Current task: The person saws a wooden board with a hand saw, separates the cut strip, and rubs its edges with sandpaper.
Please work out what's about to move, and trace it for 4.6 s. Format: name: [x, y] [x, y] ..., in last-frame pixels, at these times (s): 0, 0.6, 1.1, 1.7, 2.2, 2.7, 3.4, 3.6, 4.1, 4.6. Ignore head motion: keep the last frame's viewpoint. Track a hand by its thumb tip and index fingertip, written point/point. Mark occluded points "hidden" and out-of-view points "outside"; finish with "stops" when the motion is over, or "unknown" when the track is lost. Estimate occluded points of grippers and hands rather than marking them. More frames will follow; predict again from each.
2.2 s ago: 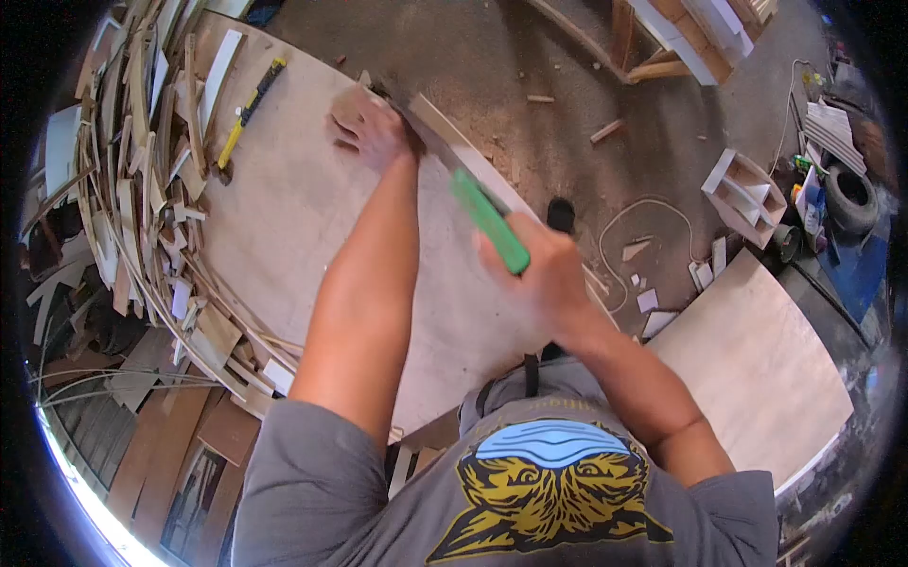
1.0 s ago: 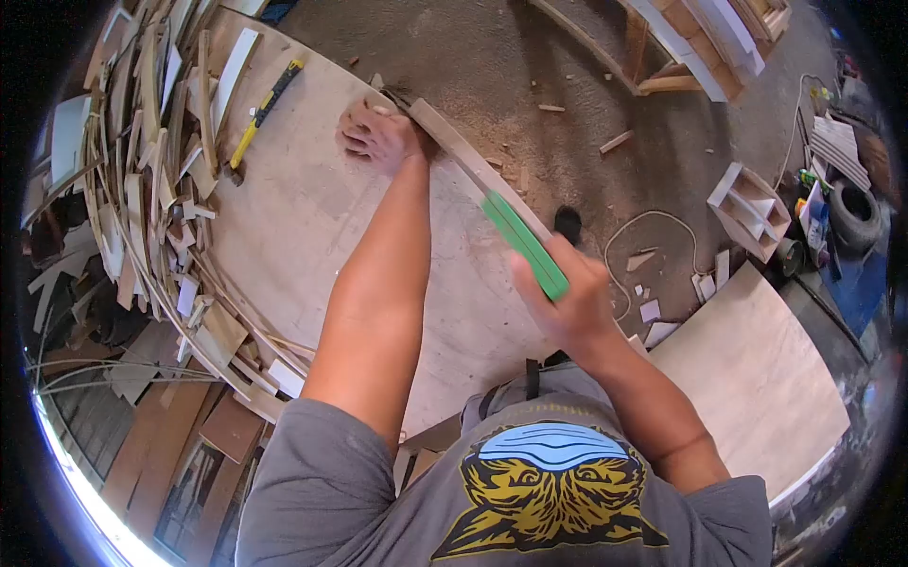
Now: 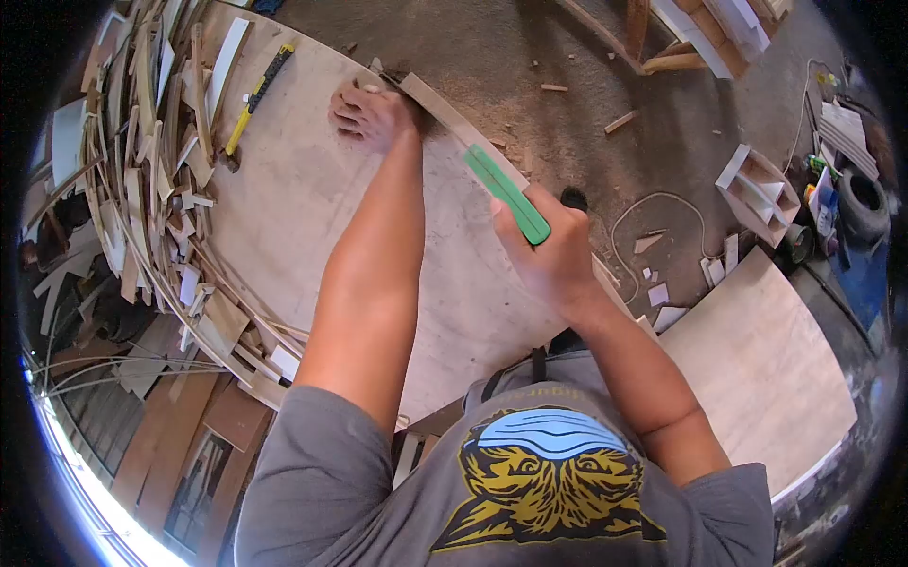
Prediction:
hand saw with green handle: [471, 153] [512, 216] [448, 142] [523, 212] [532, 234] [537, 315] [743, 460] [705, 394] [658, 370] [647, 379]
long narrow notched wooden board: [519, 184] [519, 184] [519, 184] [570, 258] [578, 295] [593, 294] [577, 367] [577, 374] [565, 365] [568, 353]
left hand: [373, 89]/[353, 87] [376, 90]/[357, 86] [374, 92]/[355, 86] [369, 84]/[350, 87] [533, 255]/[546, 259] [583, 295]/[588, 295] [555, 363]/[546, 351] [541, 382]/[531, 379] [546, 374]/[538, 374] [554, 364]/[545, 362]
right hand: [502, 213]/[527, 224] [530, 269]/[548, 275] [477, 198]/[504, 206] [549, 277]/[566, 283] [563, 261]/[582, 269] [587, 348]/[598, 316] [756, 473]/[755, 452] [709, 395]/[707, 387] [653, 376]/[654, 371] [641, 390]/[645, 386]

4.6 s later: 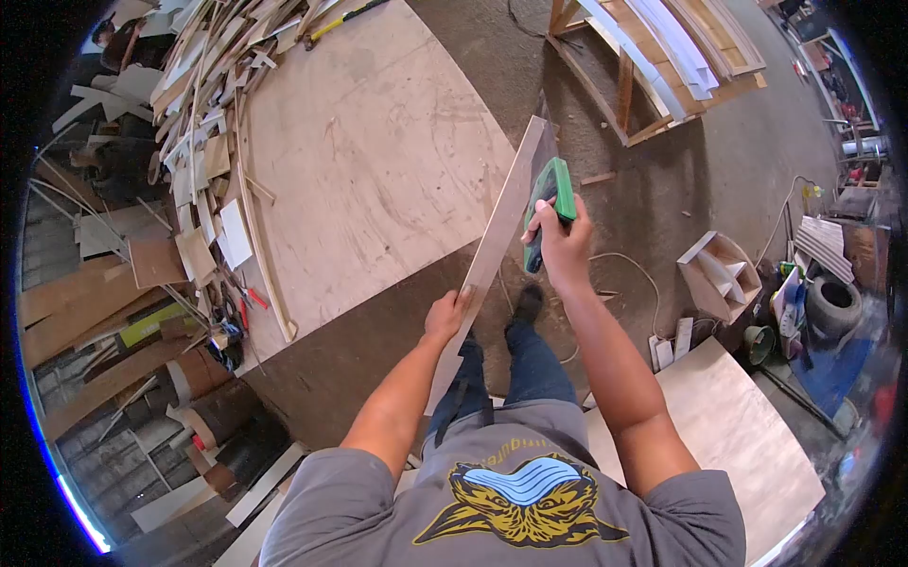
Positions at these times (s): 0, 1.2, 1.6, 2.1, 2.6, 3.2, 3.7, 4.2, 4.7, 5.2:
hand saw with green handle: [546, 187] [558, 163] [552, 125] [465, 48] [444, 51] [462, 19] [455, 17] [453, 39] [454, 53] [448, 42]
long narrow notched wooden board: [482, 269] [460, 221] [451, 197] [435, 176] [435, 168] [462, 139] [469, 139] [470, 144] [452, 172] [439, 190]
left hand: [466, 292]/[458, 301] [439, 238]/[432, 249] [423, 215]/[419, 217] [410, 165]/[411, 174] [398, 155]/[396, 156] [435, 117]/[425, 103] [435, 104]/[423, 89] [430, 102]/[418, 86] [427, 146]/[411, 131] [416, 202]/[393, 181]
right hand: [541, 202]/[547, 208] [560, 187]/[562, 186] [551, 118]/[548, 122] [468, 42]/[467, 52] [446, 41]/[450, 49] [469, 8]/[469, 14] [454, 11]/[461, 22] [445, 46]/[454, 51] [435, 70]/[444, 72] [420, 55]/[440, 53]

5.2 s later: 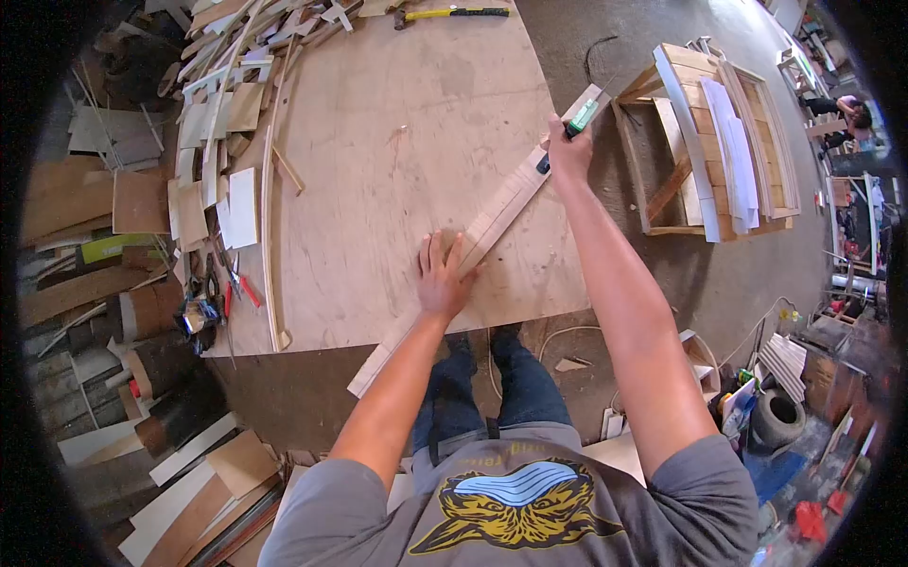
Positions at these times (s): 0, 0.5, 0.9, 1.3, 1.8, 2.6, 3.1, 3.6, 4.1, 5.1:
hand saw with green handle: [582, 118] [576, 124] [574, 101] [542, 52] [559, 45] [570, 73] [570, 67] [567, 63] [579, 29] [574, 45]
long narrow notched wooden board: [480, 238] [490, 242] [514, 223] [514, 223] [514, 223] [514, 223] [514, 223] [514, 223] [514, 223] [515, 205]
left hand: [478, 267]/[461, 235] [463, 266]/[453, 236] [449, 236]/[446, 206] [409, 222]/[406, 196] [407, 200]/[402, 171] [414, 51]/[383, 57] [414, 51]/[383, 56] [413, 54]/[382, 59] [543, 20]/[539, 23] [568, 35]/[557, 41]
right hand: [550, 117]/[565, 122] [545, 139]/[563, 141] [550, 114]/[563, 123] [530, 72]/[540, 80] [541, 65]/[551, 71] [532, 90]/[539, 91] [537, 84]/[545, 86] [539, 76]/[547, 82] [568, 43]/[586, 46] [566, 47]/[590, 37]

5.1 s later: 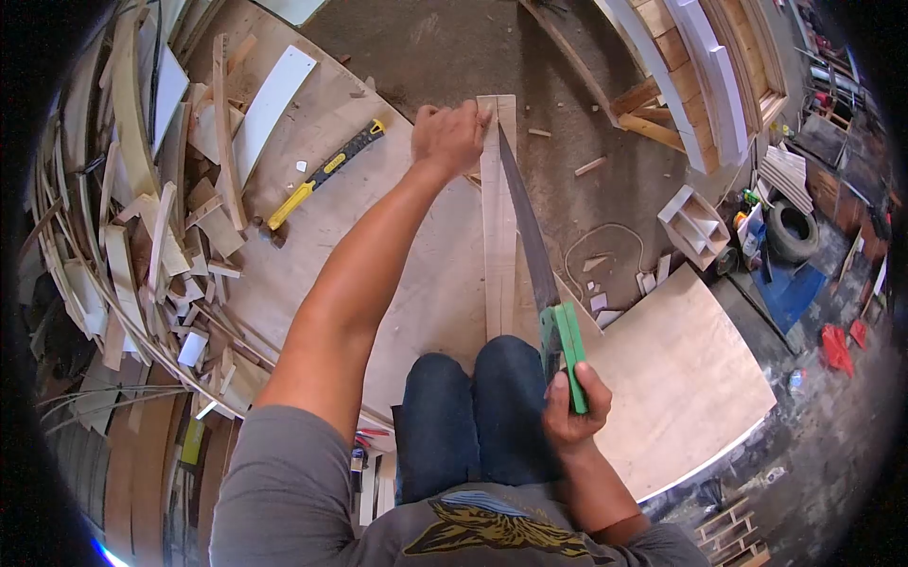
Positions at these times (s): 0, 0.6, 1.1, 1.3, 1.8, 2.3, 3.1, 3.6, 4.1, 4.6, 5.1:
hand saw with green handle: [543, 276] [528, 165] [517, 165] [519, 165] [541, 259] [545, 263] [540, 259] [535, 232] [522, 191] [525, 216] [523, 227]
left hand: [486, 112]/[469, 120] [485, 112]/[471, 121] [482, 105]/[473, 96] [484, 107]/[477, 98] [482, 106]/[471, 101] [494, 93]/[475, 101] [495, 95]/[474, 105] stops
right hand: [553, 379]/[579, 367] [547, 240]/[565, 220] [524, 243]/[544, 222] [525, 244]/[546, 222] [553, 356]/[581, 339] [556, 350]/[580, 340] [551, 352]/[574, 340] [543, 317]/[566, 303] [530, 280]/[549, 265] [538, 290]/[557, 277] [530, 314]/[550, 301]

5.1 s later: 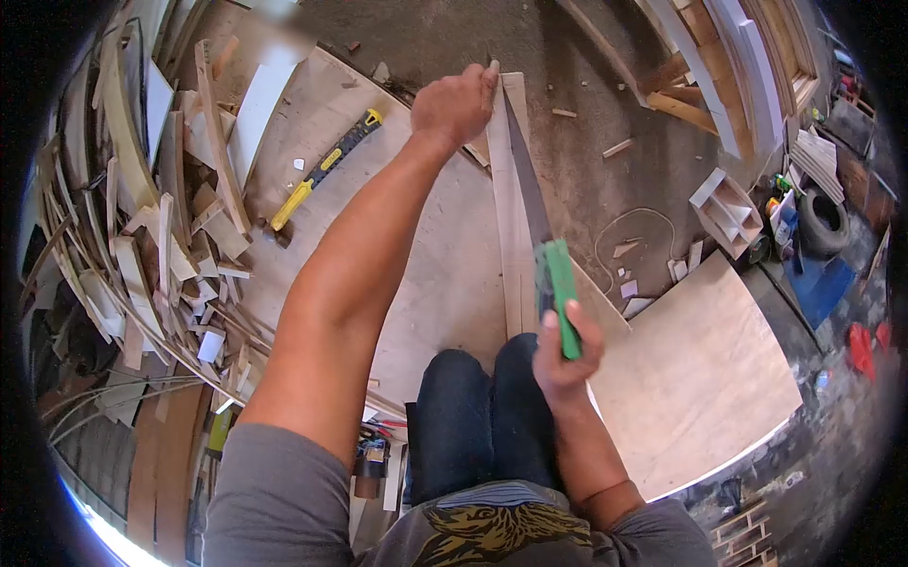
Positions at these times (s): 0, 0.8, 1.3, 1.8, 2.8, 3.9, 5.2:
hand saw with green handle: [539, 224] [543, 248] [535, 206] [532, 213] [529, 220] [534, 202] [540, 247]
right hand: [547, 322]/[569, 310] [543, 330]/[567, 318] [544, 297]/[569, 282] [549, 294]/[563, 285] [531, 314]/[555, 304] [537, 297]/[562, 286] [539, 340]/[563, 333]

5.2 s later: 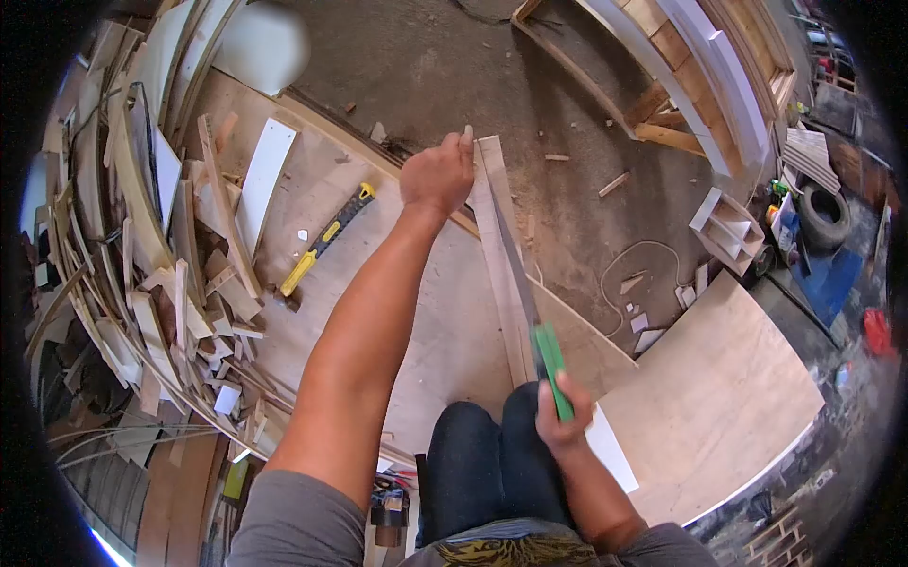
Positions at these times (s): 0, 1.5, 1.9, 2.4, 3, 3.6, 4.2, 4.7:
hand saw with green handle: [529, 303] [520, 286] [517, 284] [514, 268] [484, 174] [507, 260] [478, 168] [481, 162]
long narrow notched wooden board: [506, 283] [503, 280] [502, 281] [495, 270] [495, 270] [495, 270] [473, 213] [470, 223]
left hand: [468, 136]/[457, 154] [469, 136]/[457, 153] [469, 135]/[457, 152] [449, 173]/[443, 165] [450, 177]/[444, 175] [454, 179]/[447, 173] [446, 172]/[438, 171] [440, 141]/[429, 153]
right hand: [535, 390]/[556, 383] [530, 363]/[546, 353] [522, 363]/[540, 351] [526, 342]/[546, 315] [503, 250]/[523, 218] [521, 338]/[540, 311] [496, 246]/[516, 214] [494, 236]/[518, 198]

